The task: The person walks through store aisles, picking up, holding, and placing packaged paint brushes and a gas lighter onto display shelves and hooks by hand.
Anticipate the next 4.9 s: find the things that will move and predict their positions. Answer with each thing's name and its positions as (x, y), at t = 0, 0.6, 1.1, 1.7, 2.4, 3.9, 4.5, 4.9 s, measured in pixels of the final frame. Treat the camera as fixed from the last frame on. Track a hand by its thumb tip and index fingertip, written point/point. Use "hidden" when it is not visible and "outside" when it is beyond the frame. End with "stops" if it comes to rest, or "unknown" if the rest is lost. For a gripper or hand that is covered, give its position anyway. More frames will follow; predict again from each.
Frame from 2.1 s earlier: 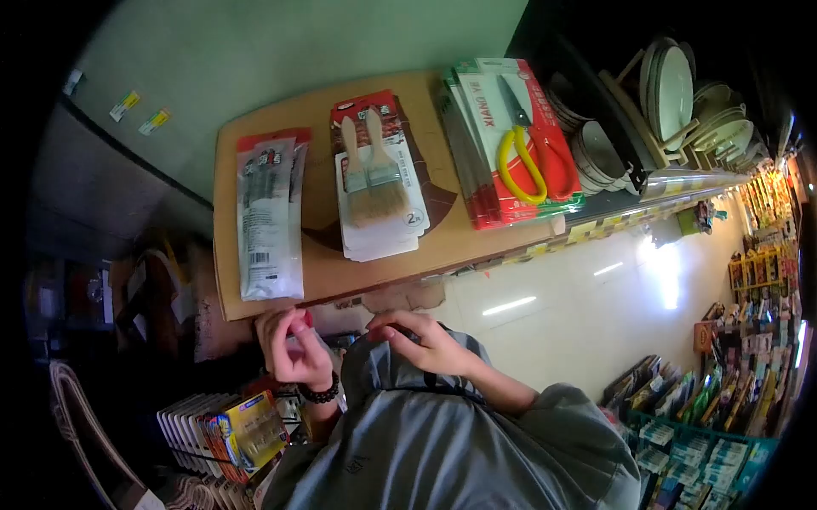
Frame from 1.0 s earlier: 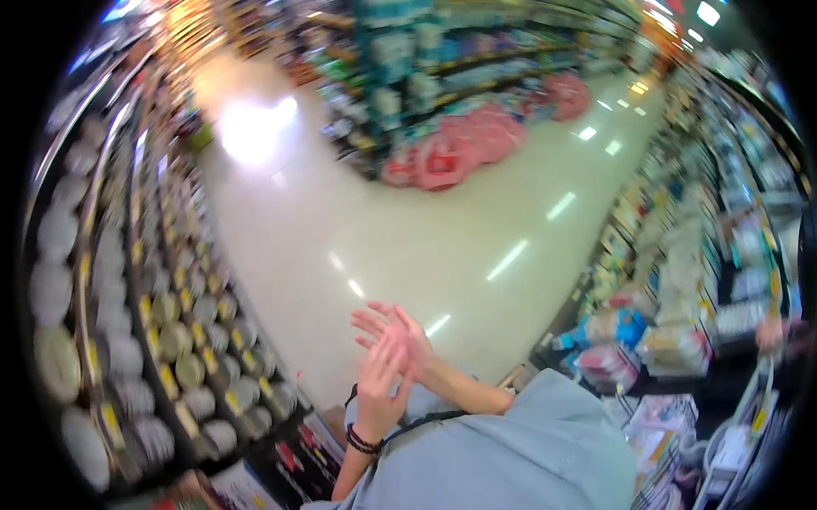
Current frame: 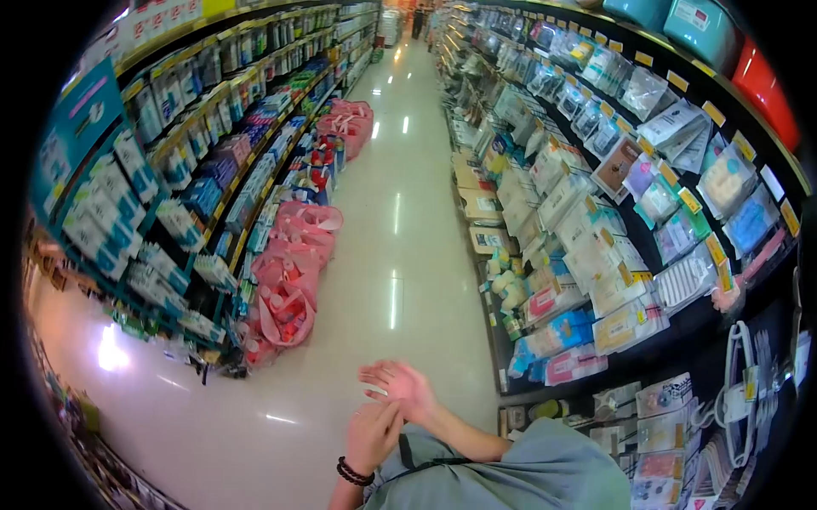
left hand: (402, 419)/(399, 404) (380, 246)/(384, 236) (391, 175)/(395, 171) (390, 100)/(392, 98) (399, 67)/(401, 66) (441, 57)/(443, 58) (473, 65)/(477, 64) (481, 71)/(481, 72)
right hand: (397, 360)/(374, 365) (381, 221)/(374, 223) (402, 170)/(398, 170) (411, 106)/(409, 106) (410, 73)/(408, 74) (451, 63)/(450, 64) (478, 71)/(482, 73) (480, 72)/(483, 75)

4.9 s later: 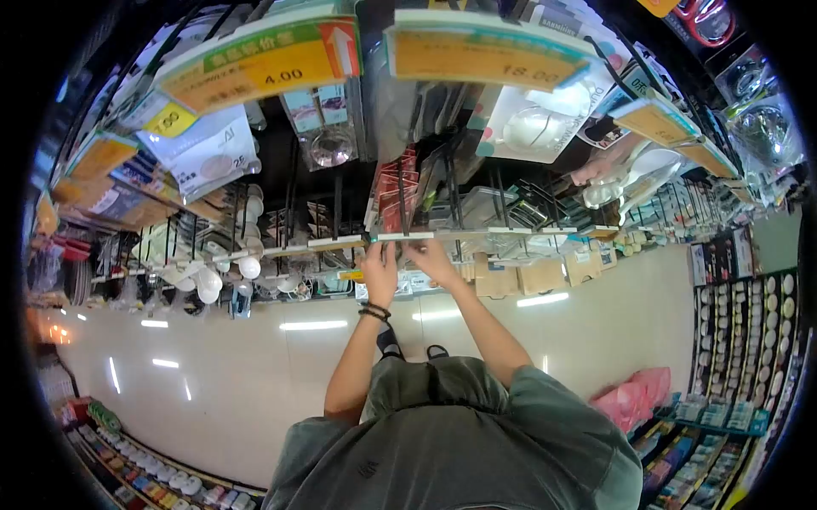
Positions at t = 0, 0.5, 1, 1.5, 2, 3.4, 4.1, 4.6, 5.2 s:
gas lighter in red and white package: (396, 238) (415, 301) (457, 397) (541, 426) (621, 396) (696, 401) (715, 364) (726, 336) (734, 325)
left hand: (392, 245)/(389, 243) (410, 307)/(410, 304) (451, 402)/(449, 386) (527, 445)/(529, 428) (611, 405)/(614, 394) (695, 403)/(695, 395) (714, 363)/(714, 358) (724, 339)/(724, 334) (733, 327)/(733, 322)
right hand: (403, 251)/(407, 239) (420, 346)/(413, 337) (463, 432)/(451, 425) (536, 460)/(528, 446) (608, 437)/(612, 410) (690, 416)/(691, 409) (715, 373)/(714, 369) (725, 346)/(723, 342) (734, 333)/(733, 329)

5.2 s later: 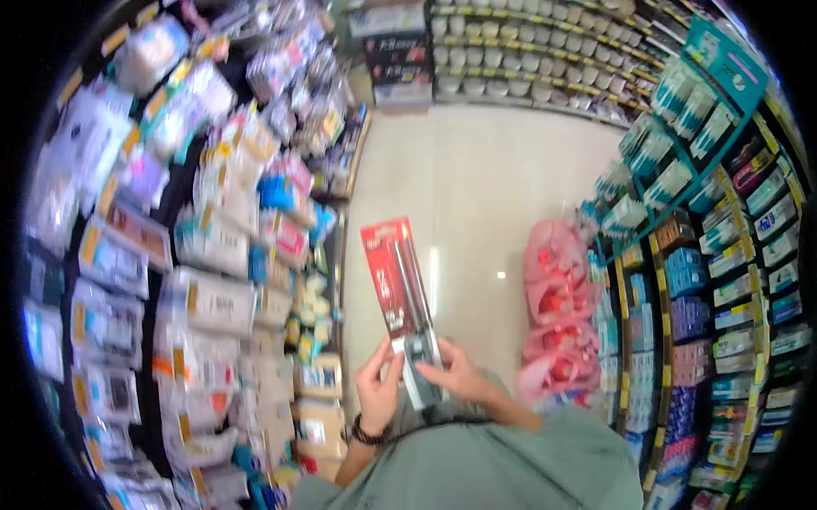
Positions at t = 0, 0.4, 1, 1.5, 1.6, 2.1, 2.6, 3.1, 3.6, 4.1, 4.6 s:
gas lighter in red and white package: (405, 319) (429, 243) (503, 194) (554, 364) (545, 406) outside outside outside outside outside outside
left hand: (399, 358)/(388, 335) (426, 263)/(419, 245) (488, 185)/(492, 177) (545, 352)/(562, 350) (534, 398)/(552, 397) outside outside outside outside outside unknown
right hand: (418, 368)/(411, 346) (441, 273)/(437, 257) (498, 191)/(503, 184) (536, 364)/(546, 366) (525, 412)/(534, 412) outside outside outside outside outside unknown

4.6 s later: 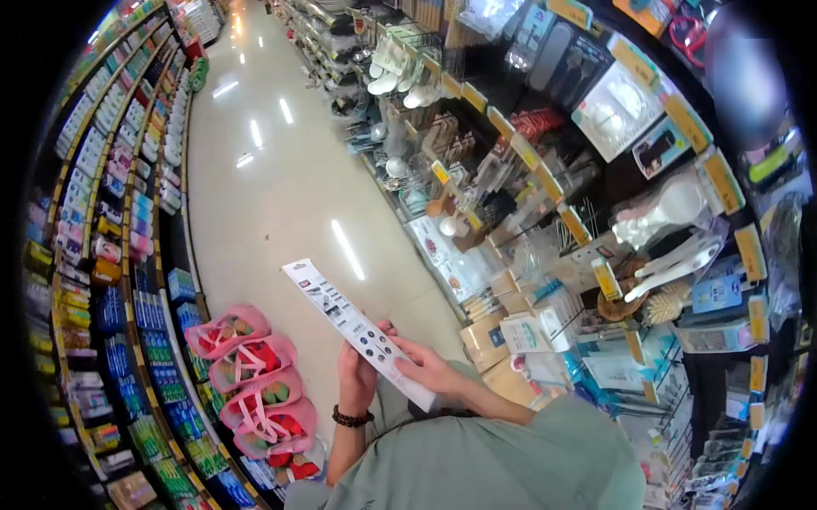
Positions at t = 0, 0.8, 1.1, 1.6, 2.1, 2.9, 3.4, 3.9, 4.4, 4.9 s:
gas lighter in red and white package: (360, 334) (445, 204) (465, 175) (476, 171) (493, 166) (499, 162) (499, 162) (499, 162) hidden hidden
left hand: (352, 348)/(366, 316) (442, 206)/(436, 187) (461, 176)/(459, 156) (470, 168)/(467, 150) (485, 159)/(482, 141) (337, 234)/(345, 233) (302, 286)/(310, 293) (369, 360)/(373, 370) (462, 483)/(465, 484) outside
right hand: (393, 362)/(381, 340) (439, 220)/(438, 214) (459, 190)/(459, 183) (465, 189)/(469, 183) (459, 196)/(473, 199) (363, 263)/(363, 260) (319, 338)/(319, 333) (372, 398)/(371, 391) (451, 504)/(455, 497) outside

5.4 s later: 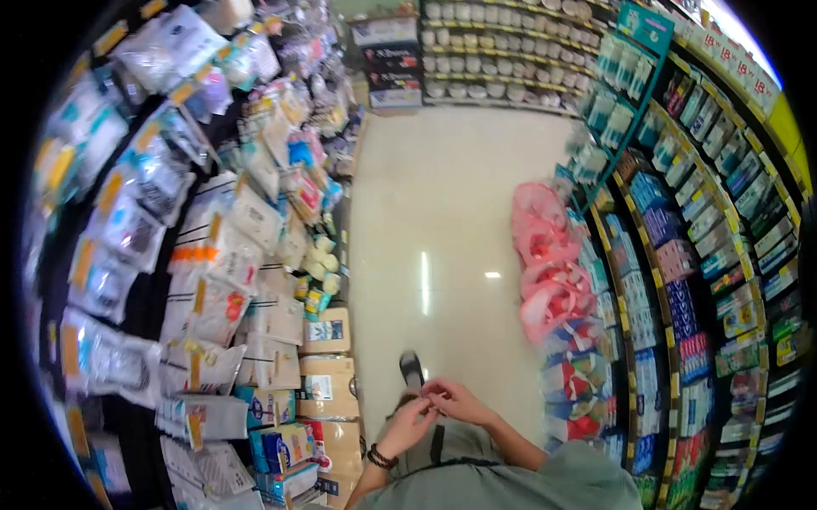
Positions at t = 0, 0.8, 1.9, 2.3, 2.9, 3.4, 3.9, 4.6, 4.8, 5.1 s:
left hand: (436, 414)/(435, 402) (410, 164)/(410, 156) (416, 60)/(417, 59) (401, 39)/(402, 37) (399, 25)/(399, 24) (385, 8)/(385, 7) (380, 3)/(378, 1) (386, 4)/(385, 2) (391, 8)/(380, 9) (395, 11)/(381, 12)
right hand: (430, 396)/(425, 393) (418, 173)/(423, 166) (421, 67)/(417, 70) (415, 40)/(412, 41) (407, 26)/(404, 27) (397, 11)/(394, 12) (386, 2)/(387, 4) (390, 3)/(387, 2) (394, 8)/(388, 6) (397, 13)/(390, 10)

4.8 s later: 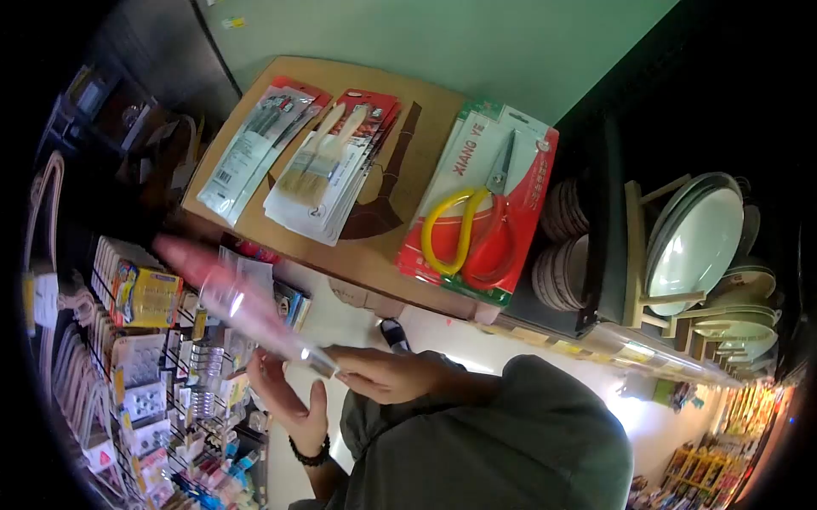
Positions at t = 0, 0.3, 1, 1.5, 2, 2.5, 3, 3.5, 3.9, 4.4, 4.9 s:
two-pack of paint brushes on red and white card: (245, 303) (292, 435) outside outside outside outside outside outside outside hidden outside
left hand: (321, 382)/(255, 350) (329, 450)/(256, 429) outside outside outside outside outside outside unknown
right hand: (341, 381)/(308, 352) (345, 444)/(302, 435) outside outside outside outside outside unknown

